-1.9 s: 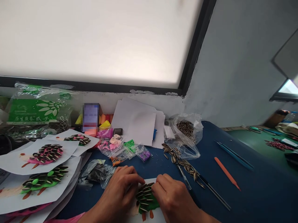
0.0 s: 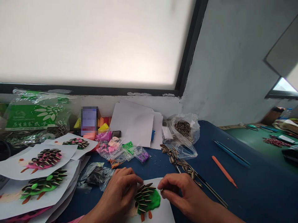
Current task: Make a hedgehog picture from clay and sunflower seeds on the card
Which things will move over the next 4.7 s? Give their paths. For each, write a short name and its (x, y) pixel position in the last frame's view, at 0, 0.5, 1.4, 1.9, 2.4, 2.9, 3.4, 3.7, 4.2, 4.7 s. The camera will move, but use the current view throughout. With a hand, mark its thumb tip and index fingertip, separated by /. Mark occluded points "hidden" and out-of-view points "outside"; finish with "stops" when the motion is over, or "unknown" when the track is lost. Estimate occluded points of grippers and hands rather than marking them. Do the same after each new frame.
striped sunflower seed: (162, 191) (156, 194) hidden hidden hidden hidden hidden hidden hidden hidden
striped sunflower seed: hidden hidden hidden hidden hidden hidden hidden (162, 193) (156, 196) (152, 197)
right hand: (163, 190)/(158, 195) (162, 193)/(156, 199) (160, 190)/(159, 200) (162, 191)/(158, 199) (170, 159)/(168, 162) (164, 149)/(163, 151) (165, 169)/(159, 175) (163, 194)/(157, 198) (161, 196)/(157, 202) (159, 195)/(154, 202)

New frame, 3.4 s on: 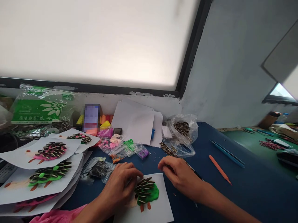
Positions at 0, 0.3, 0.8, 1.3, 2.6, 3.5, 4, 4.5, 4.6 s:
striped sunflower seed: hidden (161, 186) (155, 190) (151, 190) hidden hidden hidden hidden hidden
left hand: (134, 177)/(143, 182) (134, 176)/(143, 181) (135, 176)/(143, 181) (135, 176)/(143, 180) (134, 177)/(143, 181) (135, 175)/(144, 181) (143, 178)/(151, 177) (146, 180)/(152, 179) (146, 180)/(152, 180)
right hand: (164, 165)/(158, 170) (161, 187)/(156, 191) (159, 190)/(156, 195) (157, 189)/(153, 195) (161, 181)/(161, 187) (172, 158)/(169, 161) (168, 158)/(165, 162) (164, 156)/(162, 161) (164, 157)/(161, 161)

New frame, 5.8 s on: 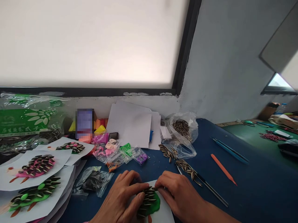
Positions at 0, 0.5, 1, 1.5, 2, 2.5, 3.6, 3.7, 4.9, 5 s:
right hand: (159, 187)/(155, 193) (159, 190)/(156, 197) (160, 198)/(158, 199) (168, 177)/(165, 184) (167, 154)/(166, 157) (166, 156)/(164, 158) (177, 185)/(173, 192) (178, 185)/(173, 191) (171, 198)/(165, 205) (170, 198)/(166, 206)

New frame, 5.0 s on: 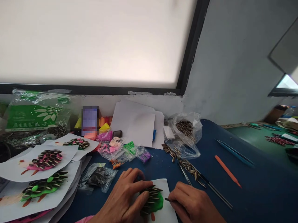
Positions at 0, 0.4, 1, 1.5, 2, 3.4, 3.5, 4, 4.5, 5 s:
striped sunflower seed: (168, 199) (161, 193) (158, 191) hidden hidden hidden hidden hidden hidden hidden
striped sunflower seed: hidden hidden hidden hidden hidden hidden hidden (167, 200) (162, 197) (160, 197)
right hand: (174, 198)/(169, 205) (169, 195)/(166, 204) (168, 194)/(167, 204) (170, 188)/(169, 198) (179, 159)/(176, 162) (176, 192)/(170, 197) (175, 193)/(167, 197) (173, 199)/(166, 204) (168, 196)/(165, 204) (167, 196)/(166, 205)

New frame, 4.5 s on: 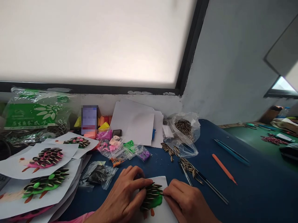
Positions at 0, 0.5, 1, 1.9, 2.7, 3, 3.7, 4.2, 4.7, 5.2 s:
striped sunflower seed: hidden hidden hidden hidden hidden (173, 175) (162, 198) (160, 196) (159, 197) hidden
left hand: (144, 187)/(155, 185) (145, 188)/(155, 186) (145, 187)/(155, 185) (145, 190)/(153, 180) (145, 183)/(152, 180) (143, 179)/(149, 172) (149, 189)/(155, 173) (150, 191)/(156, 176) stops
right hand: (167, 193)/(164, 200) (166, 192)/(165, 201) (167, 191)/(166, 201) (178, 159)/(173, 163) (173, 177)/(170, 182) (173, 179)/(167, 173) (168, 194)/(168, 205) stops

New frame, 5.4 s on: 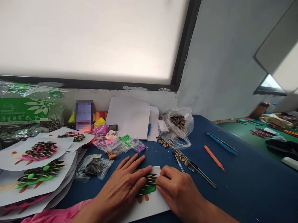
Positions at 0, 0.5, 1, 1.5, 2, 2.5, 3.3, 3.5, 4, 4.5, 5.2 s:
right hand: (161, 182)/(161, 189) (160, 189)/(151, 191) (163, 157)/(161, 146) (164, 160)/(156, 161) (168, 161)/(165, 164) (173, 172)/(170, 177) (158, 185)/(156, 190) (156, 186)/(153, 192) (154, 185)/(155, 193) (155, 183)/(155, 192) (162, 158)/(157, 161)

